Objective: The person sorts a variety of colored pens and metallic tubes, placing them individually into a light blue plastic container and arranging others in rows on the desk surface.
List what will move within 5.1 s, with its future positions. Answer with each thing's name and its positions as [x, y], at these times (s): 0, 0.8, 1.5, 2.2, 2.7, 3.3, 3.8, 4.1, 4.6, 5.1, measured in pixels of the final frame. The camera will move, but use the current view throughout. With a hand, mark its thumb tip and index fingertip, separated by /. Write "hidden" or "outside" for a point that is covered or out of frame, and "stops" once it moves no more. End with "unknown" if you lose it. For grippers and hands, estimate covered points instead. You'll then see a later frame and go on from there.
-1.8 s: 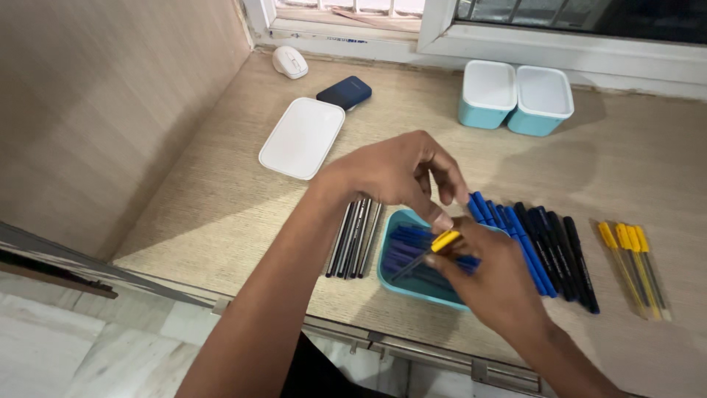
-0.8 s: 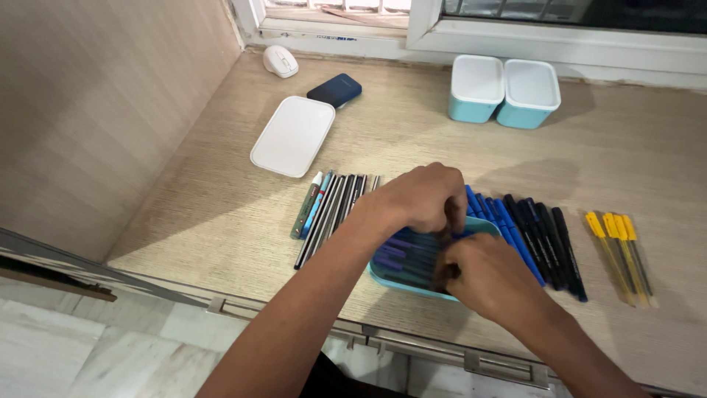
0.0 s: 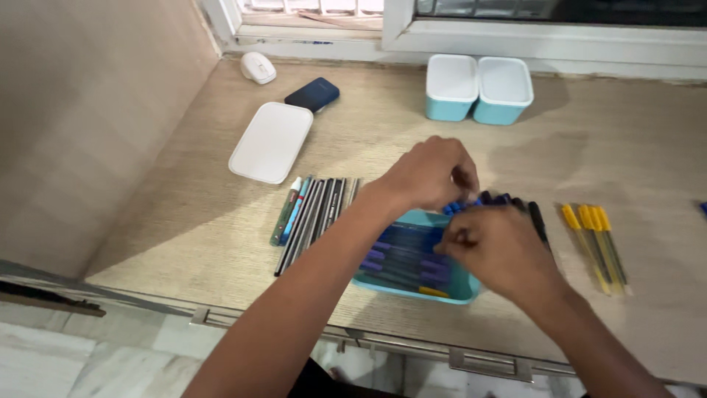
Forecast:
yellow-capped pen: [613, 249] [613, 249] [613, 249] [619, 266] [667, 232] [638, 196] [538, 146] [459, 190] [412, 223] [389, 273]
left hand: [463, 195]/[468, 189] [616, 205]/[623, 188] [616, 221]/[623, 210] [612, 216]/[616, 220] [671, 177]/[677, 165] [659, 138]/[662, 126] [528, 89]/[534, 78] [449, 127]/[454, 112] [424, 156]/[431, 132] [411, 147]/[416, 132]
right hand: [442, 251]/[450, 243] [648, 236]/[662, 234] [638, 314]/[653, 259] [633, 304]/[652, 265] [671, 284]/[684, 252] [625, 257]/[648, 197] [542, 197]/[558, 156] [459, 196]/[472, 159] [411, 225]/[424, 166] [389, 279]/[385, 261]

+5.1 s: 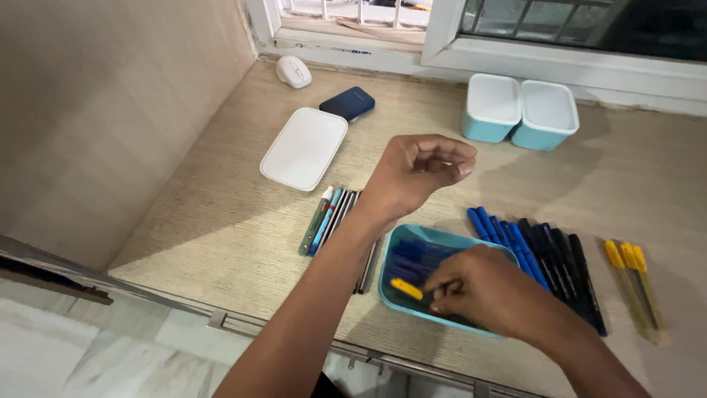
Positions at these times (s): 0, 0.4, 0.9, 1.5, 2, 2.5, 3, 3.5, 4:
yellow-capped pen: [650, 290] [650, 290] [650, 290] [650, 290] [650, 290] [666, 322] [694, 261] [599, 223] [457, 245]
left hand: [466, 172]/[472, 156] [477, 175]/[487, 158] [513, 181]/[529, 175] [625, 237]/[661, 214] [633, 278]/[656, 231] [654, 280]/[658, 272] [665, 209]/[670, 188] [521, 191]/[528, 164] [417, 219]/[424, 207]
right hand: [431, 306]/[426, 287] [435, 304]/[428, 291] [514, 237]/[511, 226] [665, 253]/[663, 243] [681, 351]/[690, 313] [678, 352]/[690, 316] outside [651, 253]/[652, 239] [498, 264]/[496, 252]

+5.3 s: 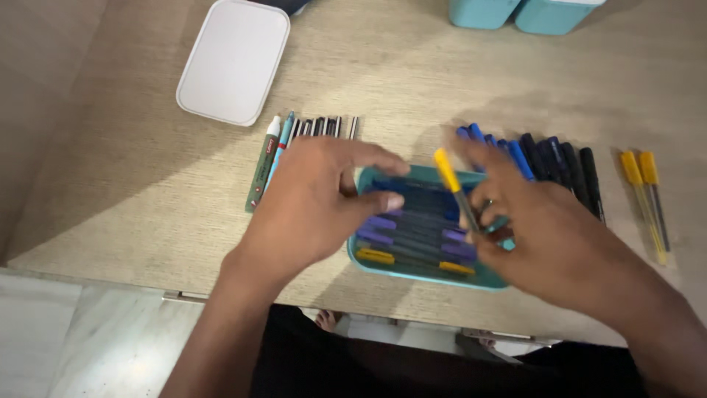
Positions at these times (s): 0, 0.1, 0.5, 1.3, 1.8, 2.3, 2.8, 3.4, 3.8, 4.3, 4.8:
yellow-capped pen: [460, 197] [483, 185] [456, 208] [401, 246] [420, 254] [420, 254] [420, 254] [420, 254] [420, 254] hidden hidden
yellow-capped pen: [656, 202] [656, 202] [656, 202] [656, 202] [656, 202] [656, 202] [656, 202] [656, 202] [658, 219] outside [662, 111]
left hand: [401, 206]/[408, 171] [400, 196]/[403, 161] [387, 182]/[389, 144] [414, 151]/[417, 134] [469, 129]/[494, 113] [648, 91]/[670, 75] [687, 139]/[706, 115] [650, 168]/[657, 161] [657, 164]/[663, 155] outside [618, 33]/outside
right hand: [466, 241]/[454, 142] [468, 231]/[478, 112] [448, 225]/[424, 158] [407, 247]/[399, 234] [475, 172]/[475, 151] [644, 129]/[656, 115] outside [697, 274]/outside [692, 270]/outside outside outside

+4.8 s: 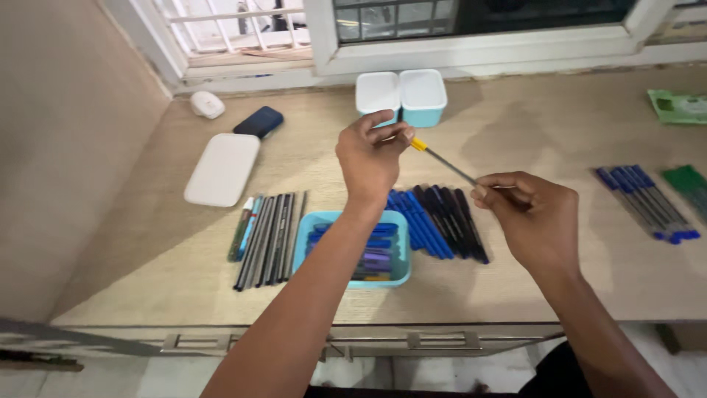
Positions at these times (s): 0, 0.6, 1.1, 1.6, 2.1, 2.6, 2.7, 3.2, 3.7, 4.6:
yellow-capped pen: [447, 164] [341, 215] [335, 253] [330, 206] [333, 255] [332, 263] [334, 266] [336, 269] [342, 272] hidden
left hand: [410, 131]/[392, 114] [303, 196]/[285, 166] [304, 241]/[296, 217] [332, 216]/[332, 206] [333, 259]/[334, 256] [316, 261]/[319, 256] [312, 261]/[318, 260] [316, 259]/[317, 264] [348, 235]/[357, 236] [469, 196]/[478, 193]
right hand: [482, 191]/[483, 183] [372, 235]/[371, 218] [357, 264]/[356, 246] [344, 242]/[355, 182] [361, 256]/[367, 243] [361, 269]/[366, 259] [363, 272]/[367, 264] [362, 272]/[371, 267] [382, 247]/[387, 241] [518, 244]/[527, 236]

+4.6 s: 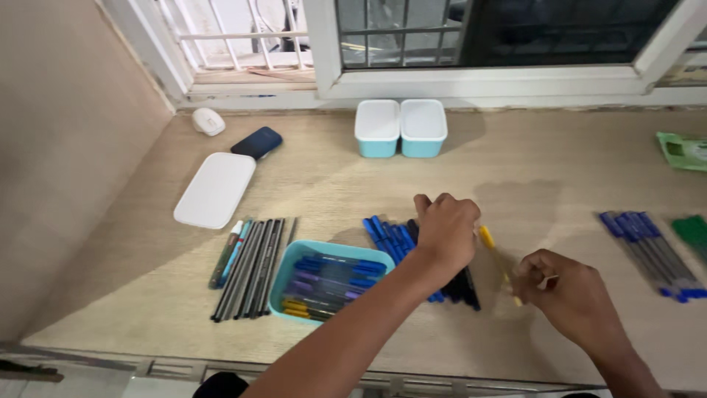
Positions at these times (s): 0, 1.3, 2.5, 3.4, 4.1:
yellow-capped pen: [500, 263] [485, 209] [325, 247] [312, 251] [306, 295]
left hand: [463, 230]/[472, 228] [495, 185]/[487, 172] [324, 232]/[330, 210] [298, 271]/[307, 250] [294, 253]/[310, 252]
right hand: [513, 285]/[523, 276] [485, 250]/[519, 193] [320, 257]/[345, 202] [312, 248]/[310, 215] [315, 291]/[308, 283]

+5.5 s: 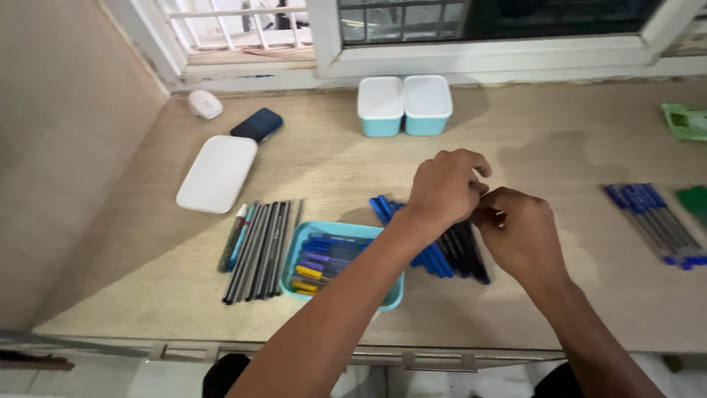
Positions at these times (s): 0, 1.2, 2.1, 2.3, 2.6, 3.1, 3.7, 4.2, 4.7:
blue-capped clear pen: [638, 223] [659, 226] [648, 224] [658, 219] [668, 184] [603, 138] [418, 164] [306, 185] [297, 203]
left hand: [478, 186]/[486, 177] [622, 194]/[618, 173] [593, 190]/[605, 186] [593, 182]/[598, 180] [595, 158]/[596, 156] [538, 103]/[540, 96] [373, 133]/[377, 115] [299, 132]/[300, 108] [318, 214]/[324, 192]
right hand: [480, 211]/[478, 204] [672, 273]/[700, 258] [676, 262]/outside [702, 245]/outside outside [649, 181]/[651, 169] [455, 187]/[460, 169] [340, 203]/[346, 187] [322, 213]/[360, 146]

